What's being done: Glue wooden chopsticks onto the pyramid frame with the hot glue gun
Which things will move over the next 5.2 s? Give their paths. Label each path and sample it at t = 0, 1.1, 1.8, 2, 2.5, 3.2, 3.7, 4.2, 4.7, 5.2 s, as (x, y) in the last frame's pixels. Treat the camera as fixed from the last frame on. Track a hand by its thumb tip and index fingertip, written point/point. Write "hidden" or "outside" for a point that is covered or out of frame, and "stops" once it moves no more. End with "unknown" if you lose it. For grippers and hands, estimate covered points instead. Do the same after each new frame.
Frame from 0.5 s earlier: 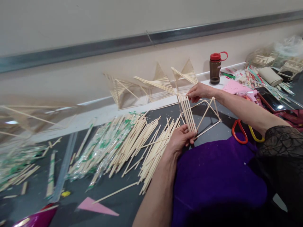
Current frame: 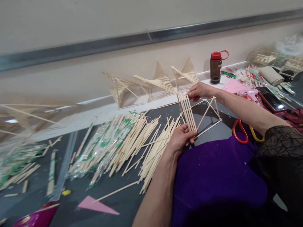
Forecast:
pink hot glue gun: (250, 95) (250, 95) (250, 95) (250, 95) (250, 95) (250, 95) (251, 95) (256, 82) (225, 69) (212, 79)
single wooden chopstick: (192, 113) (192, 113) (192, 113) (193, 115) (195, 115) (195, 117) (201, 120) stops
right hand: (187, 97)/(188, 98) (188, 97)/(189, 98) (187, 91)/(189, 96) (191, 88)/(193, 93) (205, 85)/(207, 90) (255, 121)/(253, 121) (253, 101)/(255, 98) (257, 90)/(256, 94) (223, 87)/(219, 79) (211, 83)/(211, 86)

